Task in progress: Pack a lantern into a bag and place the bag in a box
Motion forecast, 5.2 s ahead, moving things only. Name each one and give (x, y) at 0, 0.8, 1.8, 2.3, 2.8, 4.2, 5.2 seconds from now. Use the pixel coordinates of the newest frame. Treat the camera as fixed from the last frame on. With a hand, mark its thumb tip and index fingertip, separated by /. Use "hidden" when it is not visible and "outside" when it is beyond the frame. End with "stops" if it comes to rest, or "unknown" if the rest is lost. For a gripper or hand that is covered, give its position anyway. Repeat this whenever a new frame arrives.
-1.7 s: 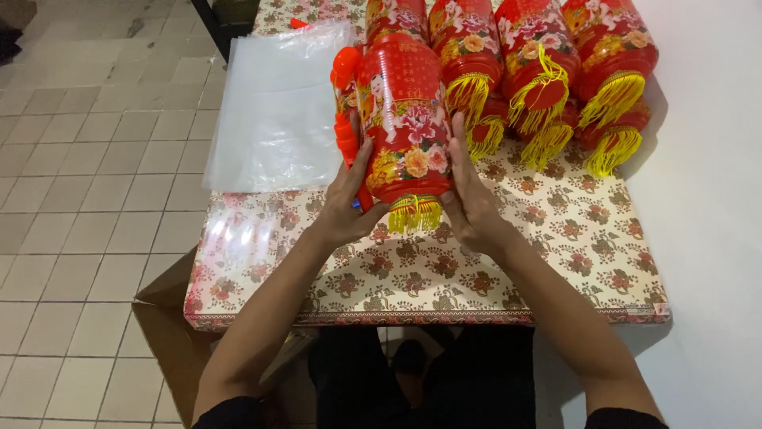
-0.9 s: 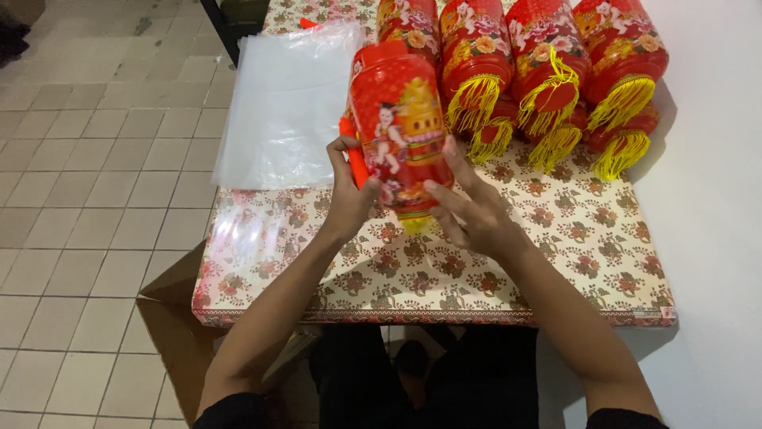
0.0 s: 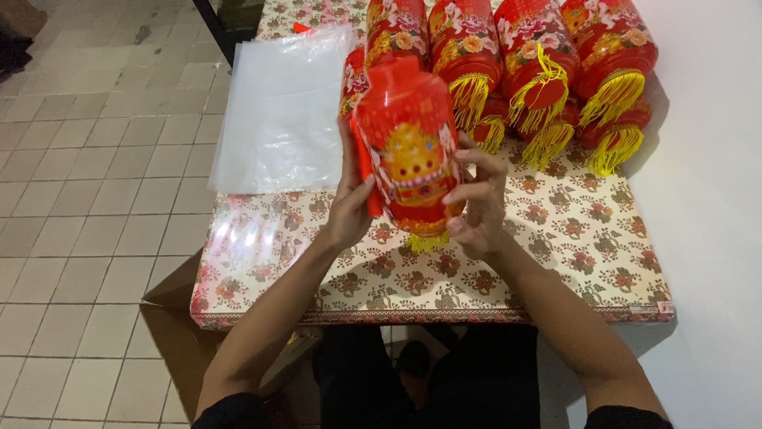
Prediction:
red lantern with yellow tassel: (408, 149) (442, 158) (451, 166) (447, 164) (441, 169) (133, 173) (194, 193)
left hand: (369, 167)/(340, 116) (417, 215)/(394, 162) (438, 217)/(420, 166) (432, 218)/(411, 163) (426, 219)/(401, 178) (144, 201)/(87, 202) (153, 246)/(157, 183)
right hand: (444, 217)/(448, 198) (456, 200)/(492, 124) (473, 188)/(493, 131) (499, 177)/(491, 130) (496, 184)/(491, 154) (324, 178)/(329, 174) (301, 143)/(305, 143)

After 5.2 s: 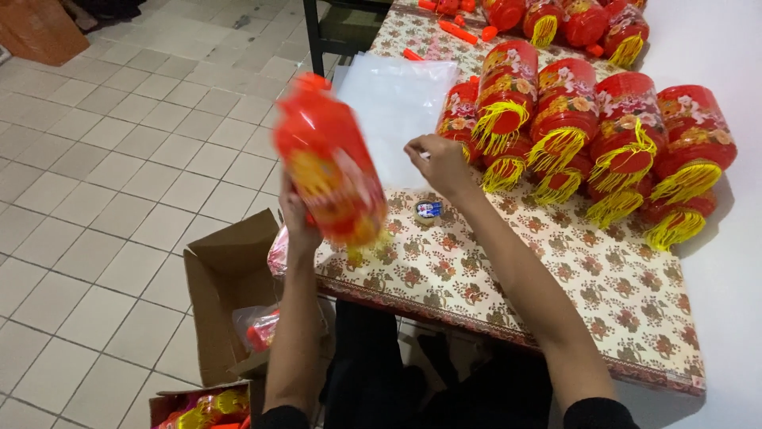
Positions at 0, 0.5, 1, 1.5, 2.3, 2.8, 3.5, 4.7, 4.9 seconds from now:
red lantern with yellow tassel: (330, 164) (355, 231) (371, 273) (348, 218) (364, 187) (356, 182) (348, 147) (351, 179) (369, 187)
clear plastic bag: (387, 123) (367, 143) (355, 168) (358, 166) (356, 167) (360, 159) (350, 164) (376, 171) (392, 177)
left hand: (290, 199)/(297, 146) (317, 246)/(335, 190) (368, 275)/(375, 225) (345, 218)/(320, 191) (322, 225)/(304, 227) (333, 233)/(320, 194) (360, 253)/(364, 239) (305, 116)/(260, 82) (329, 133)/(294, 102)
right hand: (406, 149)/(409, 151) (412, 122)/(414, 120) (391, 174)/(391, 175) (356, 196)/(354, 194) (367, 237)/(365, 200) (358, 232)/(373, 203) (393, 169)/(389, 165) (484, 187)/(460, 188) (530, 191)/(515, 185)

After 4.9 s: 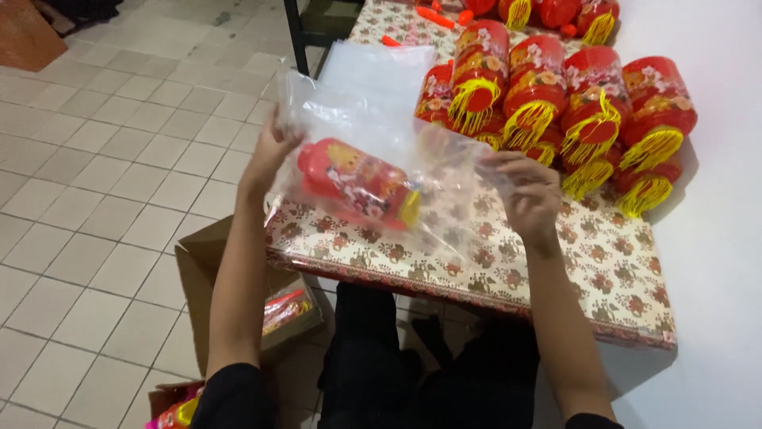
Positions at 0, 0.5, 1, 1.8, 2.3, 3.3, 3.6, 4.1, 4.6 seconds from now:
red lantern with yellow tassel: (355, 184) (383, 209) (406, 218) (414, 214) (416, 212) (422, 219) (423, 215) (454, 153) (480, 177)
clear plastic bag: (379, 173) (403, 193) (427, 206) (431, 208) (435, 219) (440, 218) (441, 217) (481, 110) (490, 127)
left hand: (312, 131)/(277, 102) (334, 167)/(340, 160) (338, 175)/(346, 175) (343, 166)/(353, 155) (351, 183)/(360, 176) (434, 234)/(434, 197) (428, 226)/(433, 200) (409, 161)/(417, 141) (431, 168)/(451, 164)
right hand: (513, 179)/(497, 174) (510, 194)/(512, 169) (562, 175)/(566, 180) (561, 171)/(562, 164) (547, 209)/(553, 202) (571, 206)/(561, 202) (584, 202)/(573, 189) (536, 198)/(521, 185) (482, 217)/(533, 153)

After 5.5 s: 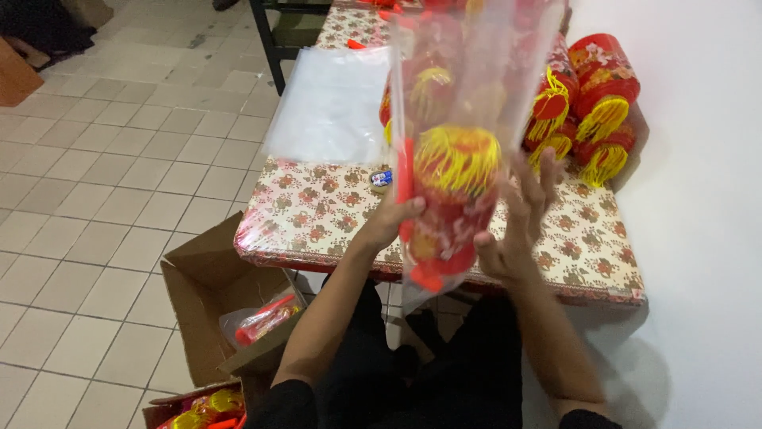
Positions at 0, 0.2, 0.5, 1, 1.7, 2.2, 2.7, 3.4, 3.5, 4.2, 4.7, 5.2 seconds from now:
red lantern with yellow tassel: (450, 205) (443, 239) (454, 259) (449, 245) (437, 233) (443, 226) (405, 231) (263, 190) (252, 175) (289, 79) (294, 105) (303, 103)
clear plastic bag: (458, 149) (467, 185) (469, 223) (449, 245) (437, 235) (444, 232) (404, 241) (257, 195) (244, 179) (277, 77) (288, 104) (296, 104)
left hand: (436, 199)/(439, 173) (429, 228)/(454, 189) (426, 258)/(466, 220) (436, 268)/(453, 216) (417, 238)/(431, 184) (429, 225)/(404, 161) (391, 214)/(383, 180) (305, 197)/(289, 122) (292, 195)/(287, 118) (309, 108)/(322, 75) (315, 116)/(316, 102) (306, 137)/(309, 117)
right hand: (483, 248)/(496, 171) (438, 270)/(404, 213) (449, 217)/(421, 203) (497, 167)/(420, 164) (524, 174)/(453, 162) (457, 244)/(459, 164) (429, 219)/(415, 173) (350, 187)/(355, 143) (345, 189)/(363, 136) (318, 116)/(348, 97) (317, 122)/(338, 116) (335, 139)/(341, 115)

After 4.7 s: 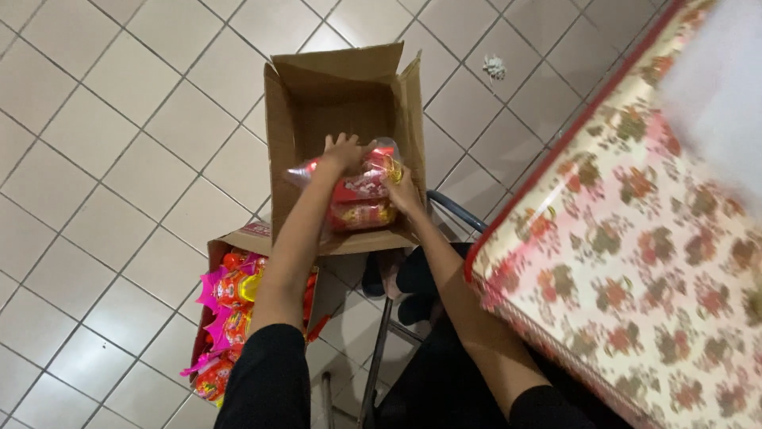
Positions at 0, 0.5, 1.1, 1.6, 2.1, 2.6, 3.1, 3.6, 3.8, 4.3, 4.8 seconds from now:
red lantern with yellow tassel: (357, 175) (365, 166) outside outside outside outside hidden hidden hidden hidden hidden
clear plastic bag: (351, 174) (358, 167) outside outside outside outside hidden hidden hidden hidden hidden
red lantern with yellow tassel: outside outside outside outside (651, 226) outside outside (476, 352) (468, 337) (522, 344) (489, 284)
left hand: (372, 166)/(374, 149) (358, 183)/(364, 162) (330, 260)/(335, 251) (530, 345)/(543, 341) (549, 219)/(559, 166) (564, 233)/(522, 168) (427, 280)/(415, 222) (336, 218)/(341, 228) (341, 225)/(338, 215) (545, 336)/(548, 307) (519, 314)/(515, 302)
right hand: (374, 176)/(396, 165) (389, 186)/(398, 161) (358, 343)/(366, 306) (555, 360)/(555, 341) (573, 307)/(564, 308) (565, 321)/(558, 322) (583, 312)/(607, 275) (582, 321)/(579, 326) (552, 317)/(555, 319) (557, 319)/(554, 323) (541, 324)/(548, 314)

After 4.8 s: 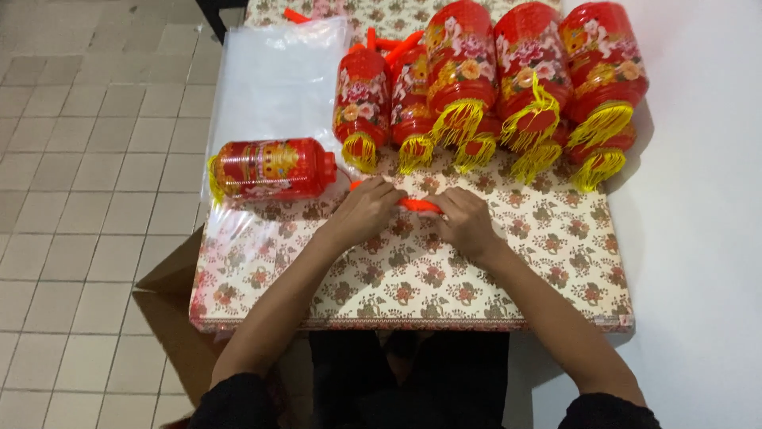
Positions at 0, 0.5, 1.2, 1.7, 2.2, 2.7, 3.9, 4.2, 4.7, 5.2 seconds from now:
red lantern with yellow tassel: (273, 169) (267, 172) (268, 162) (269, 160) (260, 157) (256, 165) (244, 194) (246, 193) stops
left hand: (403, 210)/(401, 201) (409, 216)/(404, 199) (406, 203)/(401, 194) (407, 202)/(402, 196) (409, 197)/(405, 189) (409, 195)/(407, 180) (411, 201)/(411, 185) (408, 198)/(407, 187) (407, 196)/(406, 192) (404, 192)/(403, 191)
right hand: (420, 213)/(428, 204) (426, 206)/(427, 204) (422, 212)/(426, 197) (415, 209)/(420, 196) (414, 203)/(417, 190) (420, 195)/(420, 179) (418, 201)/(423, 184) stops

